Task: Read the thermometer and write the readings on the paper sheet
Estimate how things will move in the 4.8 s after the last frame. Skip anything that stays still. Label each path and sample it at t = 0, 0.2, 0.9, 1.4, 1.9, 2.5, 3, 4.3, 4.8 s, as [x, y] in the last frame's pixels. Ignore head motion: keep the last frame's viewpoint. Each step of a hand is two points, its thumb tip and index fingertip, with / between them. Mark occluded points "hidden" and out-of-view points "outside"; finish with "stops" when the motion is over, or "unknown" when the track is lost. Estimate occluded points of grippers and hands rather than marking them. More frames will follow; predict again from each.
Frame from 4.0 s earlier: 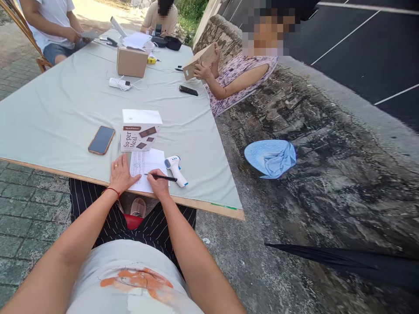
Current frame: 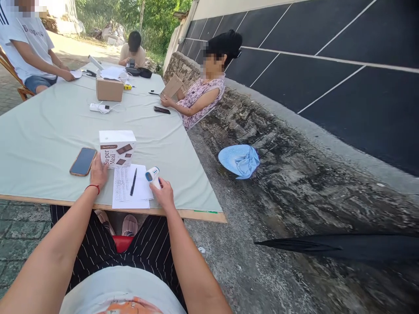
black pen: [134, 181] [134, 181] [141, 179] [145, 184] [148, 192] stops
right hand: [150, 184]/[154, 180] [153, 184]/[158, 177] [139, 182]/[138, 175] [142, 181]/[139, 175] [136, 190]/[134, 188] [134, 190]/[133, 192] stops

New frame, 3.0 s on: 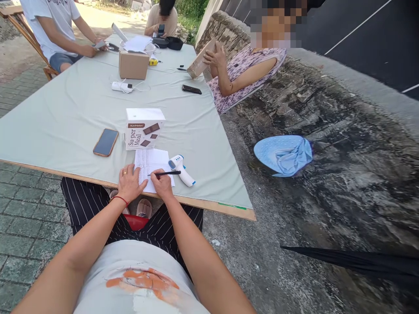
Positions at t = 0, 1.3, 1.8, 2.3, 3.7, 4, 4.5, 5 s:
black pen: [165, 174] [167, 173] [167, 173] [166, 172] [158, 180] hidden hidden hidden
white and blue infrared thermometer: [181, 169] [181, 169] [181, 169] [181, 169] [157, 154] [150, 154] [149, 155] [160, 161]
left hand: [145, 180]/[140, 170] [145, 179]/[139, 169] [145, 179]/[139, 169] [145, 179]/[139, 169] [131, 140]/[130, 137] [131, 140]/[131, 137] [132, 141]/[131, 137] [132, 145]/[127, 135]
right hand: [152, 173]/[152, 175] [154, 173]/[153, 175] [155, 173]/[154, 175] [155, 173]/[154, 175] [154, 156]/[153, 162] [147, 152]/[146, 159] [145, 153]/[144, 160] [155, 161]/[151, 165]

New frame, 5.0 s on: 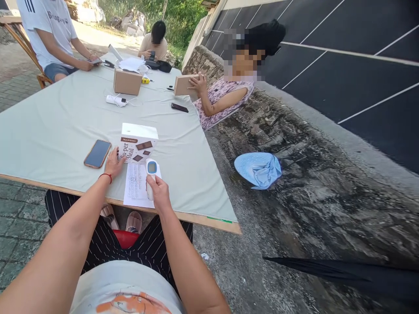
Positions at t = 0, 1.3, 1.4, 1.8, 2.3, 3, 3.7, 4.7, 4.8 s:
black pen: hidden [150, 182] [154, 183] [161, 196] [159, 194] stops
white and blue infrared thermometer: [152, 175] [174, 178] stops
left hand: [124, 157]/[120, 147] [135, 194]/[132, 183] [136, 195]/[133, 183] [136, 195]/[133, 183] [136, 195]/[133, 184] stops
right hand: [147, 175]/[144, 179] [151, 182]/[147, 173] [151, 185]/[152, 177] [148, 190]/[147, 187] [146, 191]/[144, 192] stops

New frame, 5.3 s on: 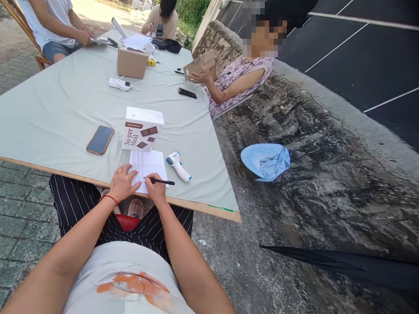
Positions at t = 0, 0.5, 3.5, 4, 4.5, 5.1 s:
black pen: [159, 181] [160, 181] [157, 171] stops
white and blue infrared thermometer: [177, 166] [177, 166] hidden [164, 163] [170, 164] [175, 170]
left hand: [139, 182]/[136, 174] [139, 182]/[137, 174] [126, 137]/[126, 136] [126, 139]/[125, 136] unknown

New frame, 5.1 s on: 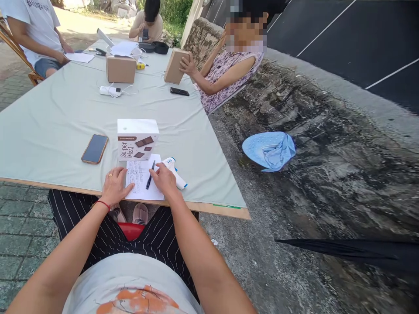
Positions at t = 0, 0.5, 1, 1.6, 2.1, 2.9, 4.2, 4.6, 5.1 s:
black pen: [151, 175] [153, 177] [165, 187] [163, 190] [161, 195] [157, 193] stops
right hand: [152, 170]/[154, 165] [153, 174]/[154, 167] [150, 182]/[149, 180] [151, 183]/[151, 184] [152, 185]/[152, 187] [148, 186]/[148, 187] stops

